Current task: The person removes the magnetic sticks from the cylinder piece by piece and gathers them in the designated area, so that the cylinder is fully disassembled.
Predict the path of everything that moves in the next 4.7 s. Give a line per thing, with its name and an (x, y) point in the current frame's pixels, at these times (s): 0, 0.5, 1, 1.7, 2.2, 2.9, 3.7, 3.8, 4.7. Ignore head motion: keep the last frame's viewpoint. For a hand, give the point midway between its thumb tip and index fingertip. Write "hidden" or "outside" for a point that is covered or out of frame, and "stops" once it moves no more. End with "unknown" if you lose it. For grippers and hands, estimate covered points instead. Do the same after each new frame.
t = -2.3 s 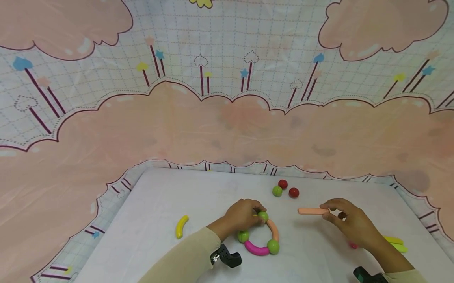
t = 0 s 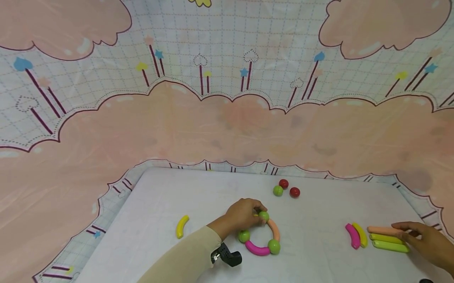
pink curved magnetic stick: (257, 250) (257, 250) (257, 250) (257, 250) (262, 254) (266, 256) (263, 258) (263, 258) (256, 255)
green magnetic ball: (244, 236) (244, 236) (244, 236) (244, 236) (246, 246) stops
left hand: (261, 217) (261, 217) (261, 217) (261, 217) (254, 218) (243, 226) (240, 228) (240, 227) (241, 240)

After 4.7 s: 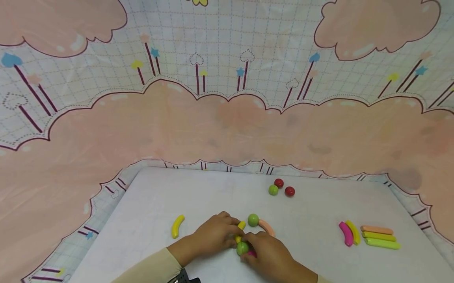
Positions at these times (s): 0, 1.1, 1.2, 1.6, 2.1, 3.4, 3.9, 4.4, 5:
yellow curved magnetic stick: (240, 230) (221, 225) (217, 224) (201, 219) (184, 218) (168, 224) stops
left hand: (236, 240) (218, 233) (214, 231) (197, 228) (181, 226) (165, 233) (165, 228) (168, 227) (181, 215)
right hand: (237, 251) (238, 250) (238, 250) (238, 251) (238, 250) (238, 250) (239, 250) (238, 250) (255, 227)

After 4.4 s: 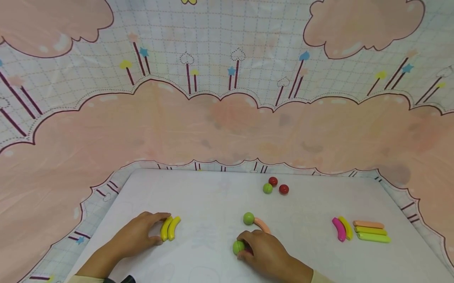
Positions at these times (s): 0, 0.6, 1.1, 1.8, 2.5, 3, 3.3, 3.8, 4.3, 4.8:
green magnetic ball: (248, 219) (248, 219) (247, 220) (241, 227) (239, 228) (239, 227) (236, 224) (236, 211) (238, 199) (240, 190)
green magnetic ball: (238, 247) (238, 248) (239, 250) (244, 262) stops
left hand: (162, 229) (175, 216) (213, 222) (237, 227) (237, 228) (236, 226) (232, 223) (233, 211) (234, 199) (235, 189)
right hand: (233, 249) (249, 226) (254, 227) (250, 228) (249, 232) (251, 235) (251, 233) (258, 234) (258, 240) (258, 241)

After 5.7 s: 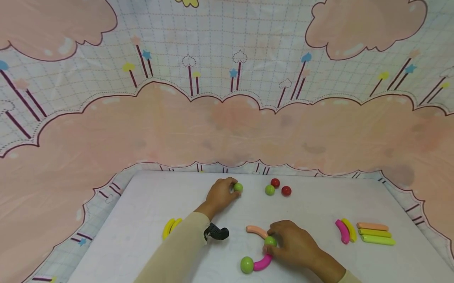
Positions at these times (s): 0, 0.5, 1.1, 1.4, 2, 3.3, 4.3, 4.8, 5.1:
peach curved magnetic stick: (258, 230) (258, 230) (263, 234) (259, 236) (252, 244) (250, 246) (222, 231) (200, 224) (188, 224)
pink curved magnetic stick: (263, 263) (264, 264) (264, 264) (273, 262) (281, 259) stops
green magnetic ball: (246, 265) (247, 265) (248, 266) (262, 273) (279, 274) stops
left hand: (233, 187) (235, 185) (259, 231) (253, 238) (251, 248) (247, 256) (220, 235) (198, 228) (187, 227)

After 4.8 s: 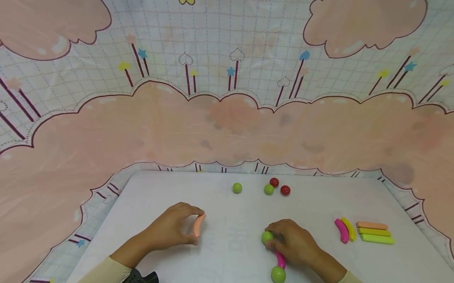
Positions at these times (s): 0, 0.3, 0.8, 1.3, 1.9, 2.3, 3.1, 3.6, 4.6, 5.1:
peach curved magnetic stick: (198, 225) (186, 224) (170, 224) (159, 226) stops
pink curved magnetic stick: (281, 259) (281, 258) (280, 259) (280, 259) (280, 259) (280, 259) (279, 253) (276, 253) stops
green magnetic ball: (267, 237) (267, 237) (267, 237) (267, 237) (267, 237) (267, 237) (268, 238) (260, 241) stops
left hand: (197, 228) (185, 227) (168, 227) (158, 228) (159, 232) (159, 232) (180, 220) (216, 233) (252, 242) (257, 240)
right hand: (262, 239) (262, 240) (262, 239) (261, 239) (261, 239) (261, 238) (271, 249) (268, 249) stops

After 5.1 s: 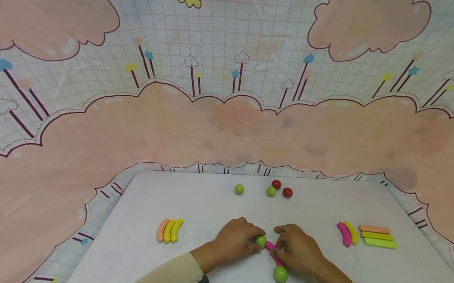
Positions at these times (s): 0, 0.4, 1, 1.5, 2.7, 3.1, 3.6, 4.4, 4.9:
green magnetic ball: (260, 241) (260, 240) (247, 225) (235, 207) (227, 190) (229, 190) stops
green magnetic ball: (280, 274) (282, 274) (281, 274) (281, 274) (281, 274) (281, 274) (278, 274) (268, 269) (265, 268)
left hand: (259, 242) (257, 240) (245, 225) (232, 207) (224, 189) (224, 189) (226, 189) (240, 219) (262, 265)
right hand: (270, 254) (270, 254) (269, 254) (268, 252) (268, 249) (268, 253) (269, 257) (263, 259) (262, 260)

